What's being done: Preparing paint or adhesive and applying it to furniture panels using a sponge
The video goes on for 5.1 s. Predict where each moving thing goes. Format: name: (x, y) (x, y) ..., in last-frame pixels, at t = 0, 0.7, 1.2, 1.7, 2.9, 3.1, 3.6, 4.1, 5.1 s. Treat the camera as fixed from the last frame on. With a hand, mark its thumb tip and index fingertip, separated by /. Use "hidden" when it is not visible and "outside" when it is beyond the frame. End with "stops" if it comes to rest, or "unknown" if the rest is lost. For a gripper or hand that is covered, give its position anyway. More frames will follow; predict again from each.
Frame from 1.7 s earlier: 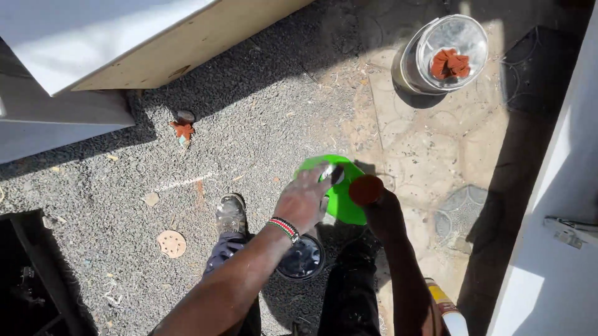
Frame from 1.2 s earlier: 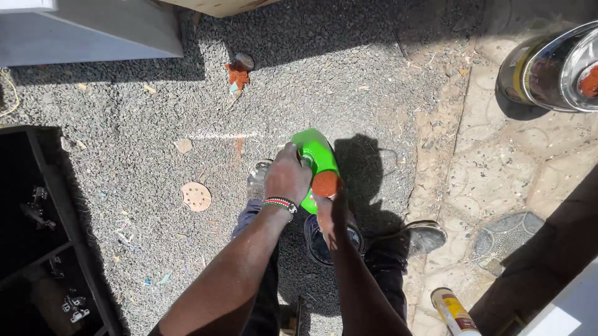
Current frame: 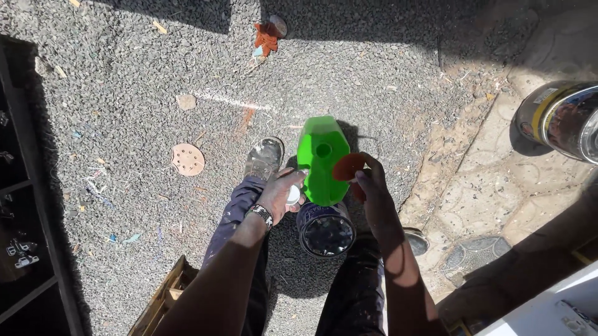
green plastic jerrycan: (323, 163) (311, 158) (249, 227) (242, 247) (359, 157) (355, 166) (298, 230) (291, 240) (369, 147)
white screw cap: (293, 194) (290, 196) (288, 198) (297, 194) hidden hidden (343, 219) (336, 210) (350, 190)
round orange sponge pad: (349, 168) (348, 141) (327, 171) (329, 180) (426, 183) (415, 183) (375, 187) (360, 184) (380, 215)
left hand: (304, 176)/(302, 177) (322, 182)/(320, 180) (311, 201)/(304, 199) (316, 210)/(312, 199) (347, 184)/(336, 180) (352, 190)/(340, 188) (366, 228)/(358, 224) (359, 219)/(352, 217) (373, 155)/(358, 165)
right hand: (359, 172)/(360, 157) (346, 139)/(348, 129) (331, 161)/(322, 154) (316, 184)/(315, 169) (437, 188)/(441, 170) (412, 186)/(428, 171) (385, 186)/(379, 174) (368, 180)/(359, 167) (385, 186)/(384, 176)

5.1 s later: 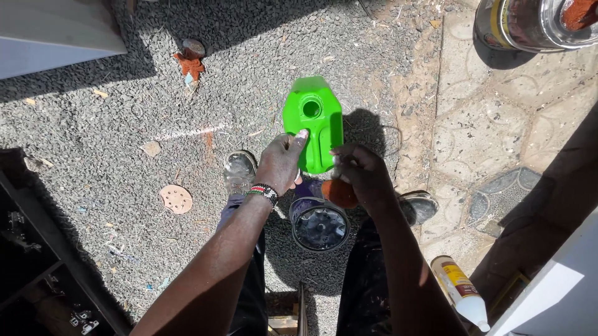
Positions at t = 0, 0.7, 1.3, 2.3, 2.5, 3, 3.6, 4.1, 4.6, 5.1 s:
green plastic jerrycan: (313, 126) (311, 120) (311, 120) (311, 120) (311, 120) (314, 120) (341, 118) outside outside outside
white screw cap: (298, 178) (295, 135) (297, 132) (322, 112) (321, 108) (321, 111) (377, 90) outside outside hidden
round orange sponge pad: (339, 192) (321, 152) (326, 152) (326, 161) (326, 155) (332, 149) (293, 127) (567, 171) outside (460, 245)
left hand: (304, 135)/(302, 149) (302, 107)/(301, 111) (306, 107)/(297, 113) (324, 115)/(322, 104) (311, 108)/(309, 98) (323, 172)/(324, 154) (302, 137)/(300, 145) (564, 197)/(543, 197) outside (427, 224)/(447, 207)
right hand: (332, 162)/(332, 151) (323, 113)/(321, 121) (317, 112)/(316, 122) (317, 114)/(319, 96) (326, 109)/(326, 103) (339, 171)/(352, 131) (350, 139)/(339, 150) outside outside (590, 239)/(579, 228)

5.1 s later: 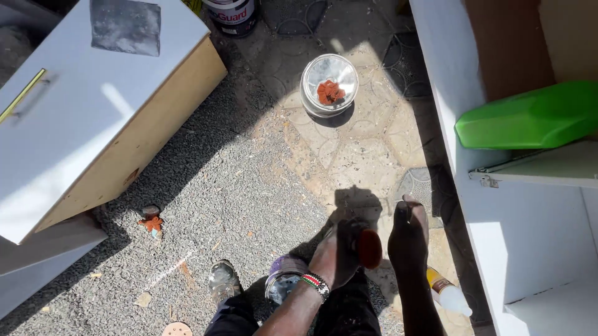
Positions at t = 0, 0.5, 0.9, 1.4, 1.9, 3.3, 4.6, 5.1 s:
round orange sponge pad: (368, 248) (261, 300) outside outside outside outside outside outside
purple paint can: (286, 280) (286, 280) (290, 285) (294, 292) (287, 281) stops
left hand: (338, 246)/(345, 227) (255, 307)/(255, 308) outside outside outside outside outside outside
right hand: (404, 202)/(407, 198) (275, 277)/(279, 257) outside/(214, 318) outside outside (578, 9)/(594, 9) outside outside

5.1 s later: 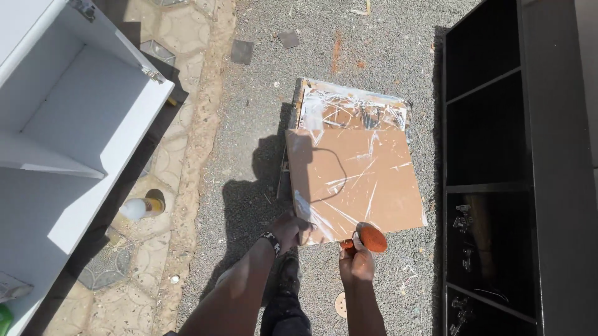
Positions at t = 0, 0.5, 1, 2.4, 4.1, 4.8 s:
round orange sponge pad: (372, 239) (319, 203) (132, 192) outside (280, 316) (263, 300)
brown paint-streaked board: (355, 185) (357, 156) (357, 156) (357, 156) hidden hidden
white cabinet door panel: outside outside outside (273, 233) (313, 188) (313, 188)
left hand: (314, 230)/(314, 225) (253, 215)/(253, 205) outside/(2, 221) (209, 275)/(218, 273) (221, 279)/(222, 277) (214, 271)/(218, 269)
right hand: (353, 235)/(358, 229) (314, 207)/(303, 202) (108, 214)/(120, 217) outside/(294, 304) (260, 315)/(261, 310) (255, 308)/(256, 310)

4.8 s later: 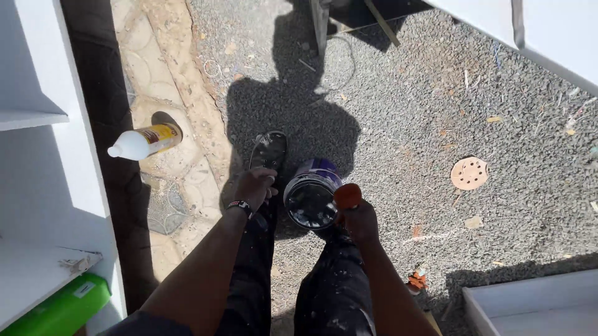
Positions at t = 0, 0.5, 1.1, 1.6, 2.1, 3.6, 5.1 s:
round orange sponge pad: (348, 196) (287, 228) (248, 335) outside outside outside (275, 247)
silver tin with yellow label: (223, 332) (223, 332) (223, 332) (223, 332) (223, 332) (223, 332) (241, 251)
left hand: (271, 179)/(276, 176) (269, 254)/(270, 244) outside (245, 329)/(251, 323) outside outside (261, 275)/(238, 252)
right hand: (340, 208)/(343, 210) (288, 252)/(286, 245) outside outside outside outside (258, 253)/(258, 247)

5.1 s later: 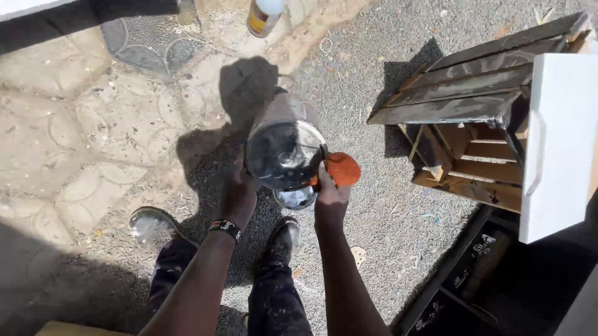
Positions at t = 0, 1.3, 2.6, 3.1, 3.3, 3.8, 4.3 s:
round orange sponge pad: (341, 170) (333, 197) (423, 260) (394, 316) (377, 320) (457, 280) (525, 270)
purple paint can: (294, 195) (285, 176) (429, 236) (435, 240) stops
paint-stained round can lid: (294, 196) (299, 179) (445, 245) (418, 289) (432, 268) (432, 268) hidden
silver tin with yellow label: (285, 147) (387, 214) hidden hidden hidden hidden hidden
white cabinet door panel: (561, 145) (561, 145) (561, 145) (561, 145) (561, 145) (561, 145) (528, 138)
left hand: (253, 183)/(241, 147) (279, 166)/(269, 147) (423, 232)/(412, 218) (374, 268)/(370, 260) (377, 272)/(370, 272) (502, 221)/(485, 205) (479, 217)/(458, 204)
right hand: (317, 162)/(314, 158) (324, 199)/(318, 202) (419, 258)/(419, 258) (388, 311)/(389, 312) (372, 319)/(374, 316) (464, 290)/(454, 275) (518, 256)/(514, 257)

